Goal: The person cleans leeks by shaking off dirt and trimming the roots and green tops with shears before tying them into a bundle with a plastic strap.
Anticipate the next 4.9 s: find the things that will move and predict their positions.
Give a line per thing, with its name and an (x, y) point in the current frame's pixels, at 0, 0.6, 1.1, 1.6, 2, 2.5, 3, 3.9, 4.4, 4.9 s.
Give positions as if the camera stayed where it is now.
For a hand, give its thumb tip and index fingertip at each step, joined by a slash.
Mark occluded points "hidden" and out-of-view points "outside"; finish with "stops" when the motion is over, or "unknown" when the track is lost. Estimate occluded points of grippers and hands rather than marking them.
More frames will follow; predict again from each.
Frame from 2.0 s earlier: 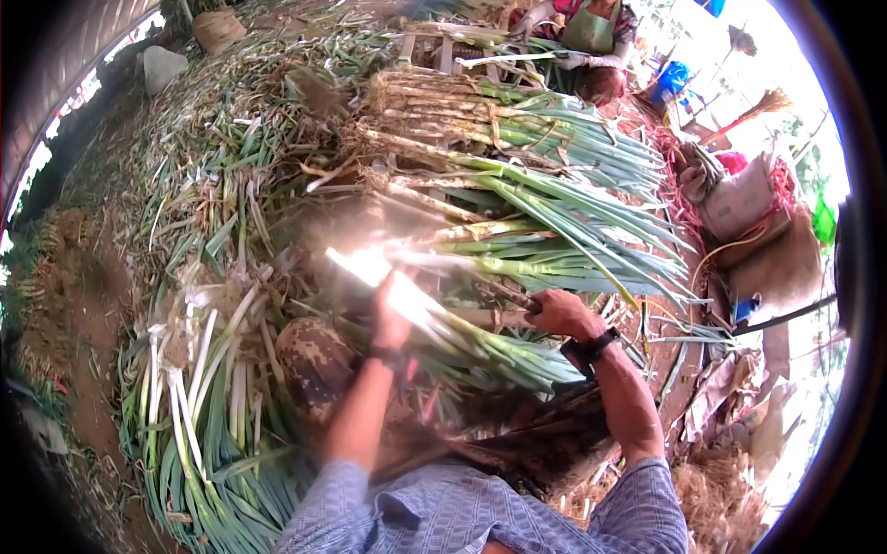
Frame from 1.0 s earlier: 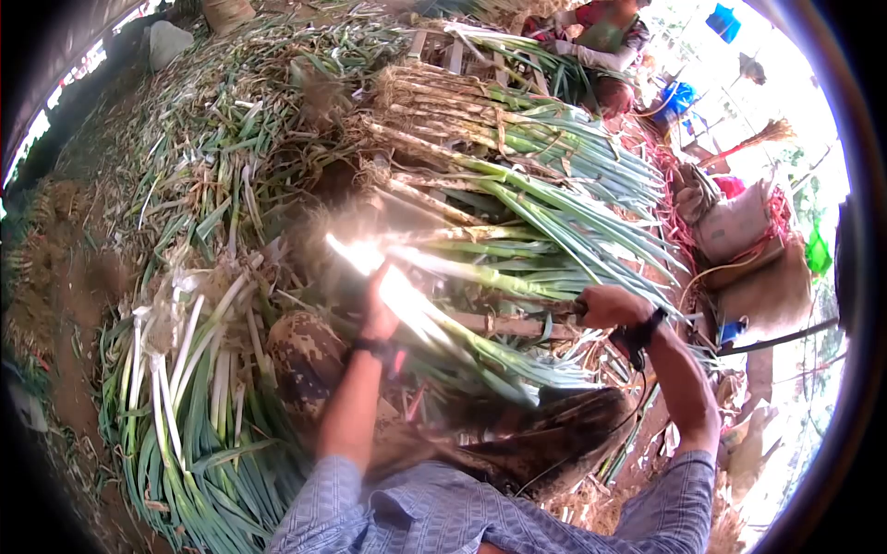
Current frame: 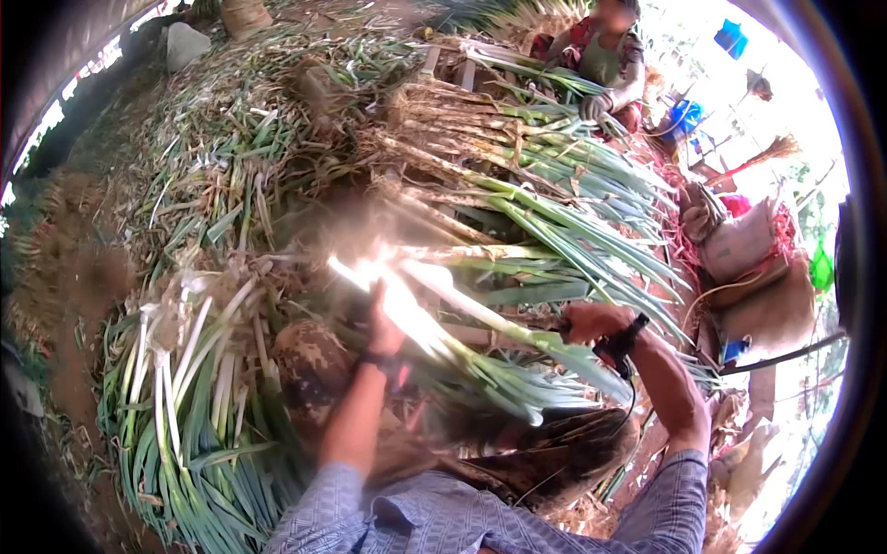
long-nosed leek cleaning tool with black handle: (546, 323) (489, 285) (491, 273) (499, 258) (512, 300) (501, 314) (503, 332) (484, 330) (484, 331) (492, 333)
left hand: (376, 280)/(400, 274) (381, 278)/(400, 271) (415, 287)/(418, 283) (435, 305)/(431, 294) (413, 301)/(417, 290) (411, 294)/(410, 284) (406, 287)/(422, 279) (385, 291)/(409, 278) (387, 289)/(402, 279) (396, 288)/(399, 282)
right hand: (569, 341)/(571, 337) (503, 302)/(503, 298) (494, 284)/(499, 283) (483, 256)/(487, 245) (526, 318)/(528, 313) (508, 323)/(513, 321) (511, 336)/(509, 328) (495, 338)/(496, 332) stops

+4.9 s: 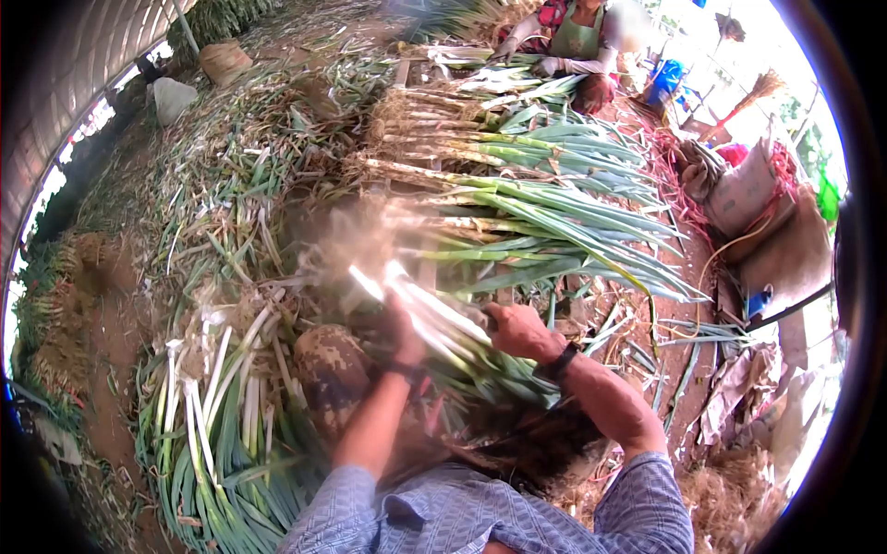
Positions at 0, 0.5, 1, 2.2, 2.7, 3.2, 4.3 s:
bunch of peeled leeks: (446, 337) (451, 333) (451, 319) (436, 310) (436, 313) (431, 309) (388, 288)
long-nosed leek cleaning tool with black handle: (478, 319) (507, 338) (537, 361) (512, 356) (528, 357) (506, 333) (503, 333)
left hand: (386, 291)/(393, 287) (410, 290)/(411, 289) (408, 277)/(416, 271) (388, 249)/(398, 245) (374, 245)/(393, 243) (363, 238)/(396, 237) (307, 222)/(316, 217)
right hand: (484, 325)/(489, 321) (526, 351)/(523, 342) (568, 373)/(564, 366) (533, 363)/(537, 361) (553, 367)/(549, 359) (530, 341)/(524, 338) (521, 361)/(498, 339)

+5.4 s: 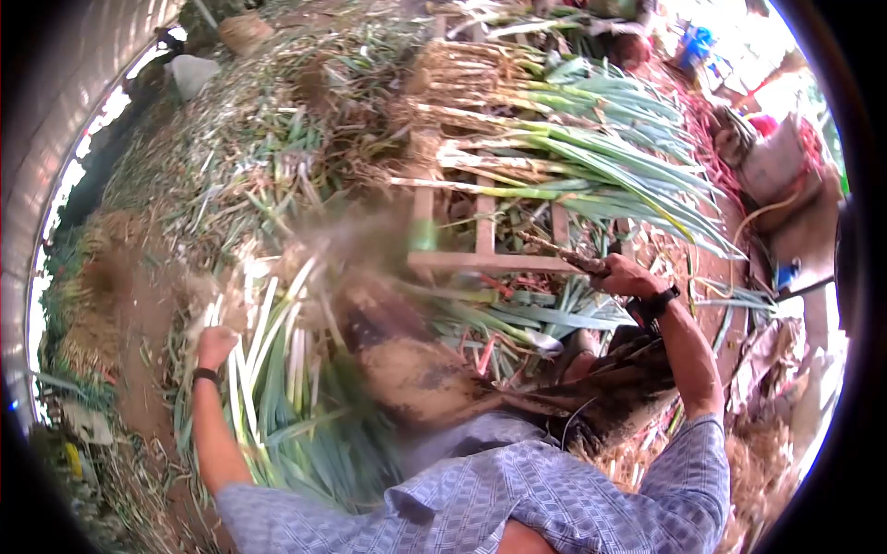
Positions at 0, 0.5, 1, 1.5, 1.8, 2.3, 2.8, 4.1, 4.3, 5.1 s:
bunch of peeled leeks: (270, 381) (268, 325) stops
long-nosed leek cleaning tool with black handle: (575, 258) (591, 272) (600, 271) (598, 277) (592, 258) (598, 271) (615, 275) (579, 217) stops
pink plastic straps: (485, 356) (485, 356) (485, 356) (489, 355) (523, 333) (463, 72) (562, 279) (403, 243) (415, 241) (487, 315)
left hand: (236, 337)/(229, 330) (485, 343)/(484, 333) (511, 287)/(509, 281) (520, 311)/(526, 310) (555, 341)/(564, 331) outside (609, 292)/(608, 298) (364, 168)/(392, 173) (393, 152)/(417, 162) (498, 294)/(491, 292)
right hand: (592, 284)/(599, 274) (612, 281)/(615, 288) (622, 280)/(624, 279) (611, 279)/(616, 286) (604, 260)/(606, 272) (619, 290)/(620, 289) (632, 282)/(635, 286) (501, 342)/(511, 344) (486, 340)/(489, 340) (508, 303)/(501, 312)

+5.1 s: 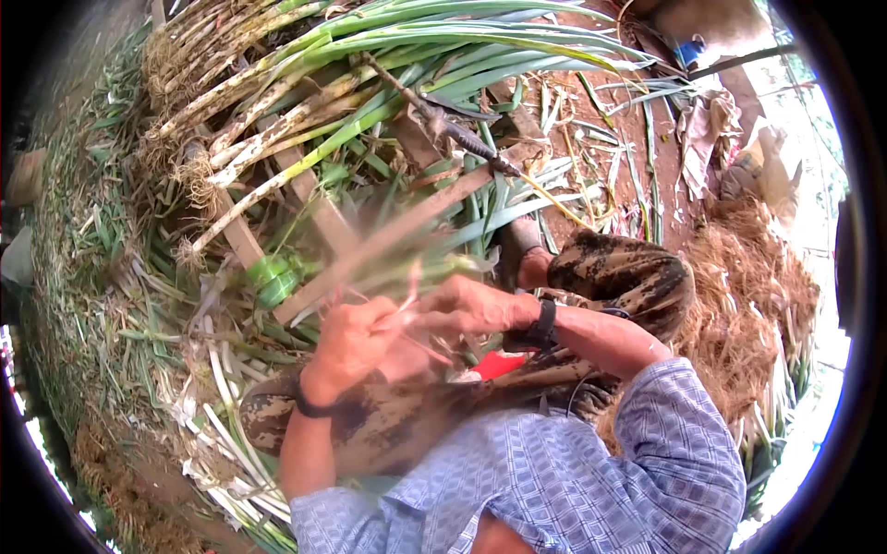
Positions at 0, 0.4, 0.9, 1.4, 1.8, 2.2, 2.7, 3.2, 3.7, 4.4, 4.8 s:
pink plastic straps: (405, 316) (388, 305) (396, 299) (366, 299) (275, 300) (316, 244) (386, 269) (184, 515) (619, 262) (644, 183) hidden
left hand: (403, 323)/(392, 323) (439, 354)/(434, 332) (428, 321)/(421, 309) (356, 296)/(348, 285) (236, 285)/(254, 279) (308, 271)/(313, 255) (382, 289)/(399, 259) unknown
right hand: (423, 328)/(421, 331) (452, 227)/(451, 224) (443, 237)/(440, 231) (498, 332)/(487, 315) (463, 252)/(449, 239) (416, 237)/(410, 233) (428, 344)/(412, 342) (441, 511)/(370, 435) (590, 317)/(592, 279) (647, 106)/(628, 86) (676, 125)/(677, 102)

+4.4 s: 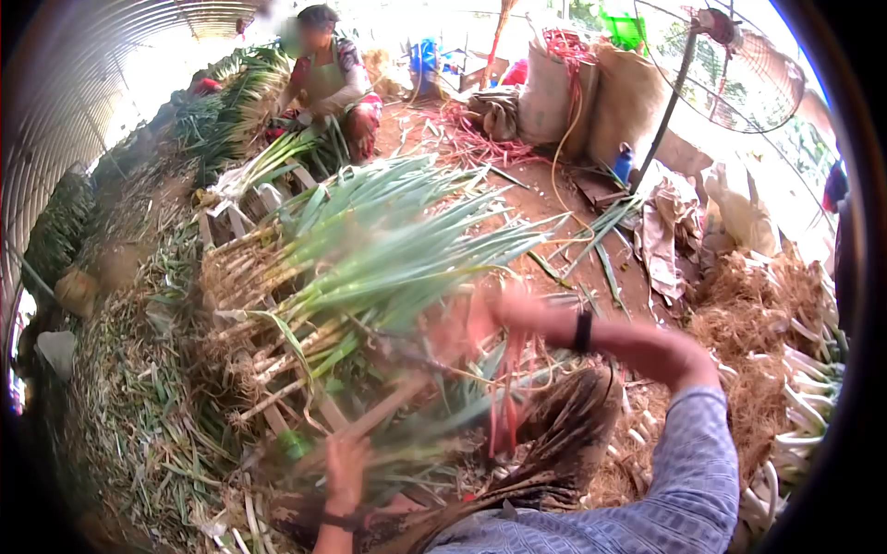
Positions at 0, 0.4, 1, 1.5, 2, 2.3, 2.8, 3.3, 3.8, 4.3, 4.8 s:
long-nosed leek cleaning tool with black handle: (409, 352) (409, 352) (409, 352) (397, 343) (398, 368) (403, 369) (395, 388) (379, 377) (342, 349) (322, 370) (328, 410)
handful of leek leaf scraps: hidden hidden hidden (395, 446) (395, 446) (395, 446) (390, 450) (367, 469) (343, 513) (93, 399) (165, 437)
left hand: (327, 439)/(347, 431) (403, 451)/(416, 450) (368, 432)/(380, 432) (422, 475)/(416, 460) (396, 464)/(389, 444) (371, 451)/(364, 435) (365, 459)/(359, 446) (383, 462)/(382, 450) (315, 501)/(318, 489) (113, 421)/(96, 384) (313, 406)/(324, 406)
right hand: (479, 303)/(463, 296) (530, 293)/(535, 270) (441, 369)/(441, 354) (415, 370)/(417, 357) (417, 390)/(411, 379) (414, 388)/(409, 373) (410, 396)/(401, 379) (391, 395)/(384, 382) (365, 381)/(357, 363) (342, 391)/(331, 375) (353, 424)/(336, 405)

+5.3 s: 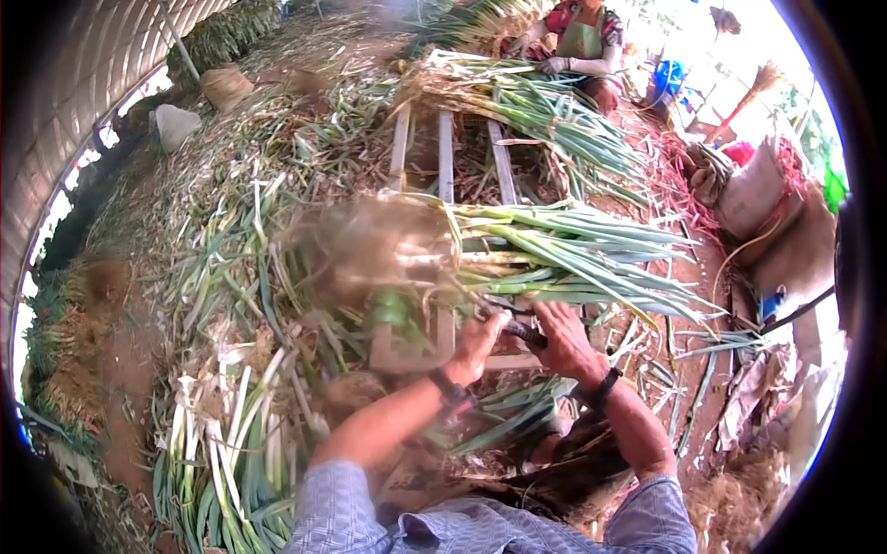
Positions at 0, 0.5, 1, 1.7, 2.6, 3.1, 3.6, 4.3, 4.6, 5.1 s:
long-nosed leek cleaning tool with black handle: (502, 321) (537, 322) (554, 318) (524, 360) (546, 363) (529, 352) (493, 326) (520, 340) (557, 323) (555, 311)
single long leek: (492, 288) (492, 288) (469, 269) (443, 312) (485, 338) (485, 343) (479, 343) (465, 344) (484, 336) (508, 328)
left hand: (507, 315)/(510, 316) (466, 293)/(470, 294) (440, 266)/(451, 264) (406, 281)/(417, 276) (453, 320)/(462, 319) (425, 292)/(428, 290) (408, 294)/(426, 291) (394, 283)/(404, 288) (440, 276)/(439, 276) (466, 264)/(468, 265)
right hand: (532, 339)/(532, 310) (557, 342)/(557, 332) (568, 341)/(570, 329) (551, 378)/(549, 365) (568, 381)/(563, 369) (548, 366)/(544, 356) (509, 339)/(504, 326) (540, 360)/(539, 347) (575, 349)/(575, 341) (570, 337)/(571, 328)

